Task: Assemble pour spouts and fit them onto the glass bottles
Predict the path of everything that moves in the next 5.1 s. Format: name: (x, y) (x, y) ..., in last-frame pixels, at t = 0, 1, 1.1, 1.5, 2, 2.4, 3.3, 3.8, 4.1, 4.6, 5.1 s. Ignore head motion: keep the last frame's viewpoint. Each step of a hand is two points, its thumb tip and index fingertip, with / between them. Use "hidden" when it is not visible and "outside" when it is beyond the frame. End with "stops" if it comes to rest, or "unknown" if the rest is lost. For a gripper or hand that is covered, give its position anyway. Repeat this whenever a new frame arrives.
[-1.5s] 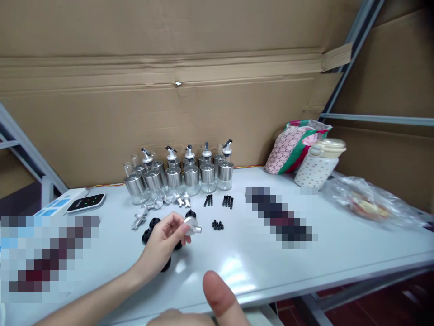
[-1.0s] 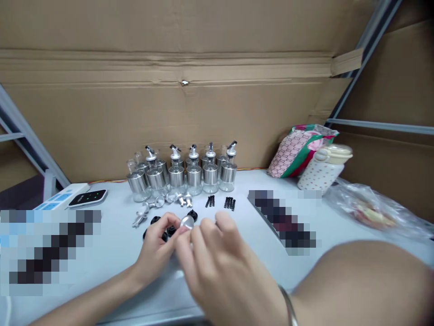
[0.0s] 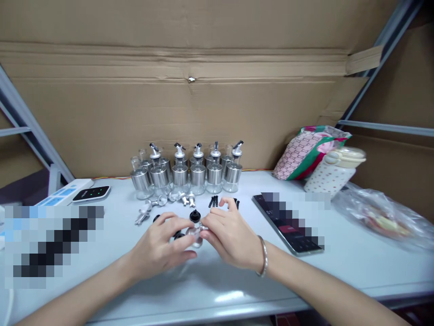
silver pour spout: (196, 237) (197, 230) (197, 229) (195, 230) (203, 239) (202, 239) (200, 232) (199, 228) (201, 230) (202, 237) (215, 202)
small black spout cap: (220, 224) (220, 224) (220, 224) (220, 224) (220, 224) (219, 221) (208, 215) (206, 219) (207, 220) hidden hidden
left hand: (192, 246)/(193, 239) (190, 239)/(198, 234) (189, 239)/(197, 234) (190, 237)/(194, 230) (198, 252)/(203, 245) (197, 251)/(203, 243) (196, 244)/(199, 236) (193, 238)/(200, 232) (194, 239)/(201, 232) (195, 244)/(205, 237) (188, 225)/(186, 204)
right hand: (202, 228)/(203, 233) (222, 215)/(219, 221) (222, 218)/(218, 223) (223, 217)/(216, 221) (222, 219)/(216, 225) (223, 220)/(220, 222) (207, 216)/(207, 214) (208, 219)/(209, 217) (206, 219)/(210, 220) (210, 224)/(199, 223) (221, 194)/(217, 198)

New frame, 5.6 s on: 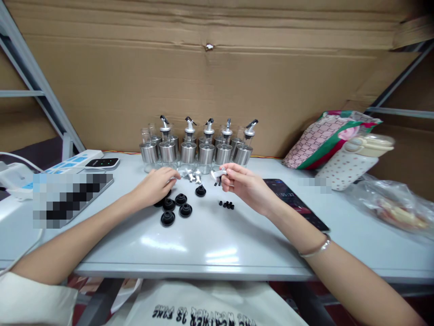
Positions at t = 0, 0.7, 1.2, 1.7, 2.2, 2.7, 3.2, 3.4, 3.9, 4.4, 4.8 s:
silver pour spout: (218, 175) (218, 176) (221, 172) (216, 181) (211, 191) (210, 200) (209, 199) (210, 199) (204, 196) (200, 193) (200, 194)
black ribbed stopper: (181, 199) (183, 200) (187, 196) (200, 190) (203, 196) (201, 213) (202, 212) (202, 212) (196, 202) stops
left hand: (176, 179)/(180, 180) (186, 196)/(177, 198) (185, 196)/(187, 196) (189, 198)/(197, 200) (192, 203)/(199, 195) (192, 215)/(214, 204) (194, 212)/(213, 206) (193, 210)/(212, 207) (190, 202)/(209, 190) (197, 198)/(199, 186) (196, 203)/(189, 206)
right hand: (225, 168)/(223, 171) (224, 171)/(221, 171) (228, 167)/(225, 167) (223, 175)/(218, 176) (218, 183)/(212, 184) (213, 194)/(206, 196) (213, 194)/(207, 196) (213, 195)/(206, 196) (204, 200)/(199, 193) (202, 206)/(199, 195) (205, 208)/(200, 195)

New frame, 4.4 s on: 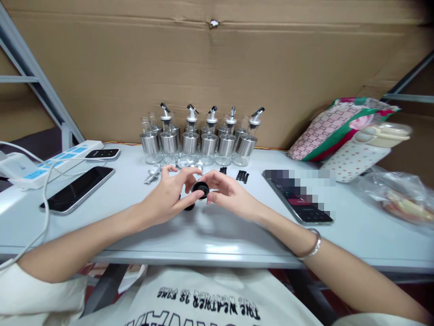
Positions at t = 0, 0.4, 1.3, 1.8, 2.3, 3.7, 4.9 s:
silver pour spout: (203, 184) (202, 185) (202, 187) (199, 194) (199, 172) (196, 175) (191, 189)
black ribbed stopper: (200, 190) (201, 191) (202, 194) (200, 202) (199, 180) hidden (186, 196)
black spout lever: (239, 175) (239, 175) (239, 175) (239, 175) hidden (230, 175) (202, 174)
left hand: (199, 188)/(201, 177) (198, 194)/(191, 197) (199, 203)/(189, 204) (194, 209)/(187, 209) (192, 187)/(195, 179) (184, 191)/(191, 190) (187, 195)/(202, 162)
right hand: (205, 197)/(201, 186) (207, 198)/(203, 186) (209, 203)/(200, 191) (209, 208)/(206, 202) (206, 187)/(206, 180) (229, 175)/(236, 178) (212, 179)/(210, 181)

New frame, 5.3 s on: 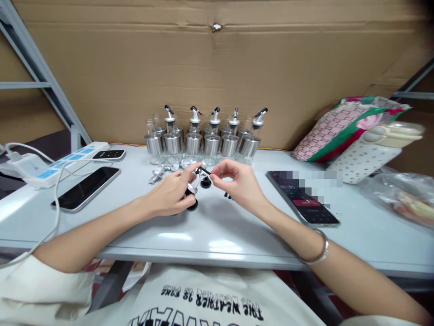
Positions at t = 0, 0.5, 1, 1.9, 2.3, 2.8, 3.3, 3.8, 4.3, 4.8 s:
silver pour spout: (194, 185) (195, 185) (195, 187) (197, 202) (197, 202) (198, 205) (196, 197) stops
black ribbed stopper: (189, 192) (189, 193) (189, 194) (188, 206) (188, 206) (189, 210) (187, 201) stops
black spout lever: (205, 171) (204, 176) (205, 180) (208, 196) (209, 196) (210, 201) (207, 187) (209, 188) (210, 191) (210, 193)
left hand: (189, 191)/(201, 164) (189, 191)/(204, 170) (189, 194)/(210, 173) (190, 210)/(214, 186) (189, 210)/(215, 187) (188, 210)/(216, 190) (186, 203)/(212, 180) (186, 203)/(212, 182) (185, 205)/(213, 184) (188, 206)/(213, 183)
right hand: (213, 177)/(214, 178) (203, 188)/(208, 181) (204, 192)/(203, 187) (209, 207)/(205, 196) (209, 206)/(203, 197) (208, 209)/(204, 200) (205, 200)/(200, 191) (204, 204)/(201, 193) (204, 208)/(201, 194) (210, 207)/(197, 195)

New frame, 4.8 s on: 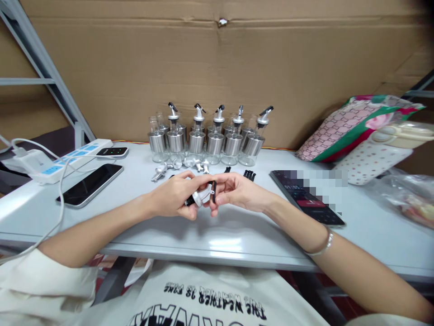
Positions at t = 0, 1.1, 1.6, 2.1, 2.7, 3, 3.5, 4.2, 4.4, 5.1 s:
silver pour spout: (201, 197) (202, 195) (219, 186) (221, 192) (221, 197) (219, 199) (213, 180) (250, 173) (242, 163) (250, 163)
black ribbed stopper: (190, 200) (193, 197) hidden hidden hidden hidden hidden hidden hidden (245, 169)
black spout lever: (214, 191) (212, 188) (214, 179) (211, 188) (213, 192) (212, 196) (209, 178) (234, 156) (241, 151) (263, 147)
glass bottle with steel sleeve: (157, 143) (157, 143) (157, 143) (157, 143) (157, 143) (157, 143) (157, 143) (157, 143) (157, 143) (218, 204)
left hand: (191, 204)/(217, 181) (196, 200)/(217, 178) (200, 191)/(210, 174) (210, 193)/(208, 187) (207, 193)/(208, 191) (209, 198)/(211, 196) (204, 185)/(204, 179) (162, 138)/(147, 124) (164, 146)/(154, 139) (223, 228)/(223, 191)
right hand: (214, 206)/(201, 193) (210, 201)/(211, 186) (214, 184)/(211, 183) (214, 173)/(213, 188) (213, 188)/(211, 190) (210, 188)/(209, 192) (211, 183)/(211, 182) (234, 157)/(241, 171) (235, 151)/(236, 157) (251, 150)/(253, 148)

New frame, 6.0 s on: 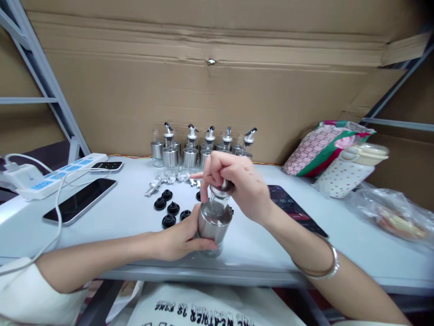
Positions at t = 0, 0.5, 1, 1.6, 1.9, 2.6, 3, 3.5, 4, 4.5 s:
silver pour spout: (221, 187) (180, 107) (147, 130) (150, 132) stops
black ribbed stopper: (220, 197) (182, 128) (148, 139) (151, 140) stops
black spout lever: (215, 119) (184, 88) (146, 123) (150, 126) stops
glass bottle with steel sleeve: (214, 225) (182, 164) (150, 157) stops
silver pour spout: (151, 190) (151, 190) (151, 190) (151, 190) hidden hidden hidden (143, 196) (159, 199) (190, 205)
left hand: (217, 244)/(213, 215) (188, 179)/(179, 162) (159, 161)/(149, 154) (160, 164)/(148, 144) (180, 179)/(182, 173) (183, 184)/(186, 185) (169, 179)/(162, 168) (156, 184)/(160, 171) (175, 172)/(166, 184) (197, 189)/(194, 204)
right hand: (220, 171)/(229, 183) (245, 138)/(236, 134) (230, 157)/(228, 162) (206, 196)/(202, 195) (197, 196)/(197, 190) (190, 197)/(190, 189) (191, 194)/(195, 195) (194, 194)/(193, 188) (202, 186)/(198, 182) (190, 206)/(189, 204)

